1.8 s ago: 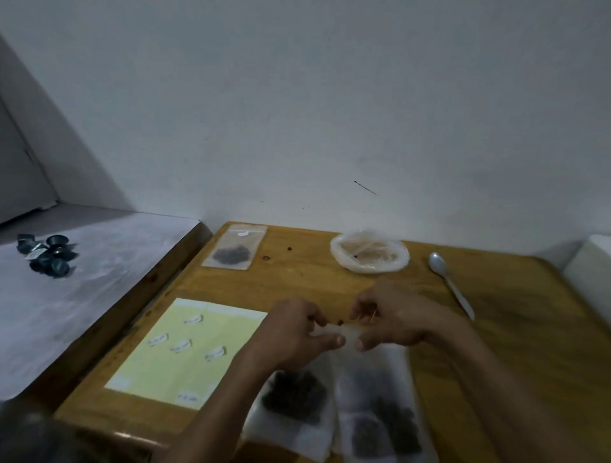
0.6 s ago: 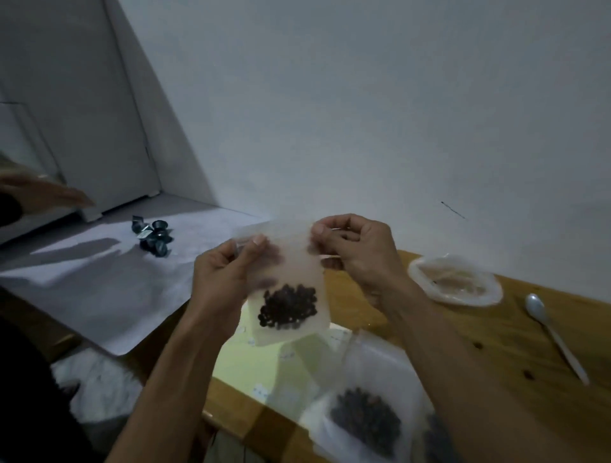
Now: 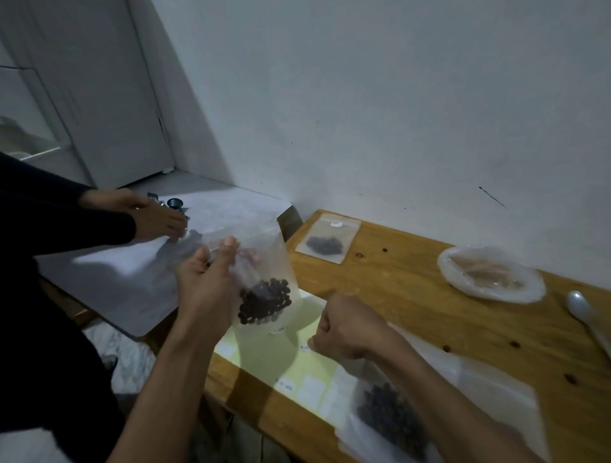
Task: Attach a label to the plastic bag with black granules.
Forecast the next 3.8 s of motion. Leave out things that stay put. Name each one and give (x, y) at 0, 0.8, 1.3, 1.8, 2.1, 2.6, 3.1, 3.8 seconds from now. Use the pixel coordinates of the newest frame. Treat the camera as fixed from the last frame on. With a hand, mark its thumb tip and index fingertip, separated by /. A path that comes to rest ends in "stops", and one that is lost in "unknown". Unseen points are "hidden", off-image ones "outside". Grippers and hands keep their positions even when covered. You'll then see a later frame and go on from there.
translucent pouch of black granules: (261, 284) (310, 294) (342, 265) (383, 241) (379, 247) (386, 246) stops
translucent pouch of black granules: (387, 410) (387, 410) (387, 410) (387, 410) (387, 410) (387, 410) (395, 407) (384, 330)
small white label: (306, 347) (308, 257) (342, 234) (389, 221) (383, 233) stops
left hand: (235, 238)/(246, 249) (303, 247)/(307, 245) (339, 240)/(337, 229) (382, 241)/(362, 215) (377, 243)/(364, 219) (380, 246)/(367, 228) (400, 329)/(379, 321) (356, 267)/(360, 279)
right hand: (310, 341)/(332, 331) (312, 246)/(321, 259) (349, 235)/(353, 238) (394, 240)/(414, 225) (390, 247)/(413, 229) (395, 247)/(409, 233) (422, 349)/(423, 326) (403, 276)/(406, 263)

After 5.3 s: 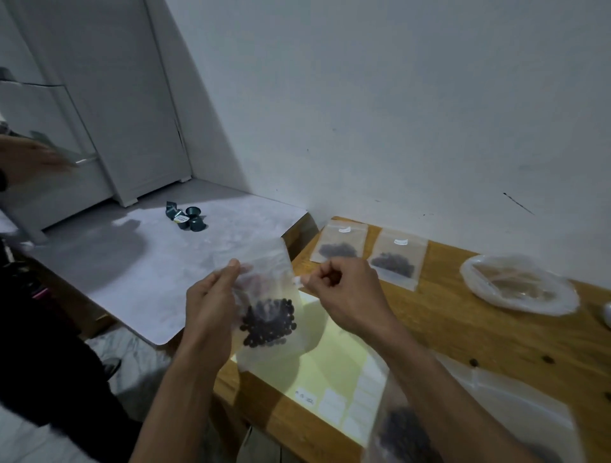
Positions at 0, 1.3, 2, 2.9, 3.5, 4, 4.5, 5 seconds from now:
translucent pouch of black granules: (266, 307) (341, 240) (351, 244) (347, 241) stops
translucent pouch of black granules: (530, 420) hidden hidden outside (592, 458) (421, 350) (239, 329) (244, 322)
small white label: (298, 282) (345, 217) (355, 227) stops
small white label: (301, 341) (301, 341) (301, 341) (301, 341) (301, 341) (300, 330) (299, 319) (298, 308)
left hand: (238, 258)/(257, 268) (344, 233)/(324, 211) (349, 231)/(337, 217) (509, 387)/(482, 347) (557, 365)/(549, 352) (395, 287)/(409, 290) (217, 280)/(224, 276) (225, 273)/(240, 276)
right hand: (303, 275)/(313, 288) (356, 232)/(374, 217) (364, 233)/(373, 234) (544, 400)/(536, 370) (587, 381)/(598, 354) (416, 281)/(424, 260) (299, 329)/(321, 347) (303, 301)/(313, 317)

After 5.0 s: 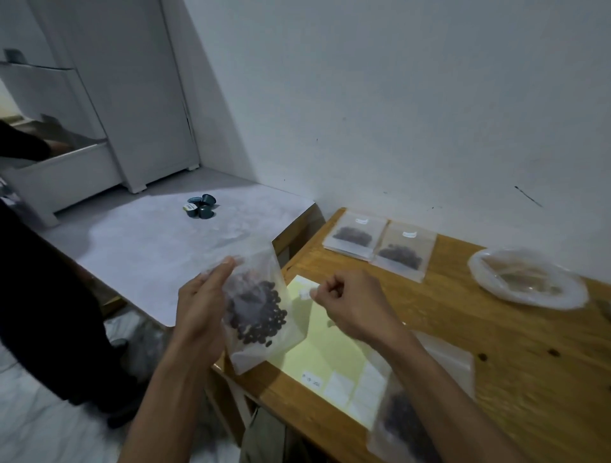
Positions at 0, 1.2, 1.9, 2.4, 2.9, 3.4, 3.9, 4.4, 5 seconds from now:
translucent pouch of black granules: (255, 305) (377, 259) (406, 248) stops
translucent pouch of black granules: (415, 406) (415, 406) (415, 406) (415, 406) (408, 408) (440, 339) (275, 308) (224, 303) (254, 300)
small white label: (307, 294) (381, 229) (411, 231) stops
small white label: (282, 312) (282, 312) (282, 312) (282, 312) (282, 312) (282, 312) (279, 313) (277, 313) (291, 266)
left hand: (236, 257)/(250, 261) (384, 250)/(362, 228) (402, 235)/(391, 221) (410, 258)/(394, 240) (423, 352)/(397, 320) (441, 296)/(439, 299) (255, 261)/(267, 267) (207, 254)/(217, 267) (241, 253)/(250, 259)
right hand: (312, 287)/(322, 303) (394, 251)/(410, 236) (422, 241)/(443, 230) (435, 259)/(443, 249) (443, 367)/(453, 346) (470, 300)/(479, 279) (326, 252)/(326, 266) (278, 310)/(298, 312) (296, 259)/(304, 273)

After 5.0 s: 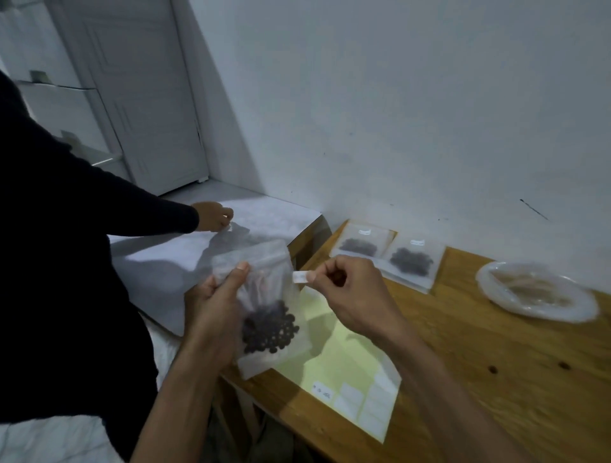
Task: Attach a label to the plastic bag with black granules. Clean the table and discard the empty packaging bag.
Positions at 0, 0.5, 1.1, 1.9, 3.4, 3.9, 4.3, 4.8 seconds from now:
translucent pouch of black granules: (265, 310) (341, 314) (376, 299) (390, 239) (389, 255) stops
small white label: (302, 277) (342, 278) (384, 265) (394, 218) (402, 241) stops
left hand: (254, 264)/(261, 271) (338, 270)/(343, 270) (385, 262)/(383, 250) (394, 239)/(371, 210) (502, 342)/(503, 335) (525, 345)/(517, 334) stops
right hand: (307, 271)/(314, 284) (346, 269)/(353, 281) (385, 256)/(397, 254) (400, 240)/(424, 218) (553, 366)/(558, 361) outside outside (556, 354)/(558, 353)

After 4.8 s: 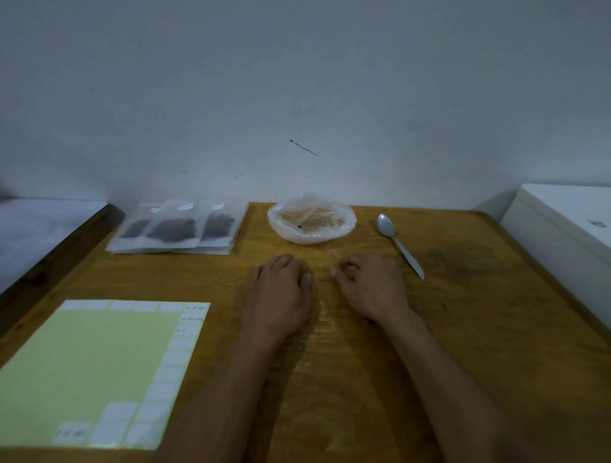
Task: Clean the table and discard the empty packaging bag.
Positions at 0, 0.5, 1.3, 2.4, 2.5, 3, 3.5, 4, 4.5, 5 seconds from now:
empty clear plastic bag with rolled rim: (311, 219) (311, 219) (311, 219) (311, 219) (311, 219) (311, 219) (311, 219) (311, 219) (307, 219) (375, 235)
left hand: (309, 269)/(305, 262) (309, 272)/(304, 260) (309, 272)/(305, 259) outside outside outside outside (381, 298)/(368, 266) (294, 237)/(278, 195) (357, 231)/(345, 217)
right hand: (332, 267)/(336, 265) (336, 271)/(349, 263) (393, 251)/(385, 260) outside outside outside outside (403, 292)/(416, 266) (318, 244)/(340, 191) (402, 235)/(419, 228)

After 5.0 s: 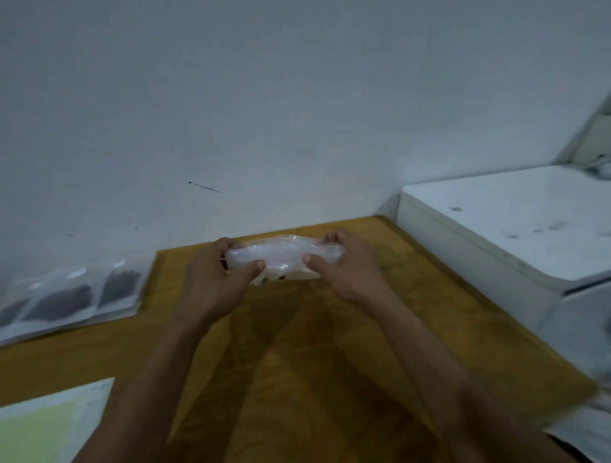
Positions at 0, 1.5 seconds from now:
empty clear plastic bag with rolled rim: (284, 258) outside
left hand: (260, 260)/(247, 249) outside
right hand: (301, 254)/(317, 244) outside

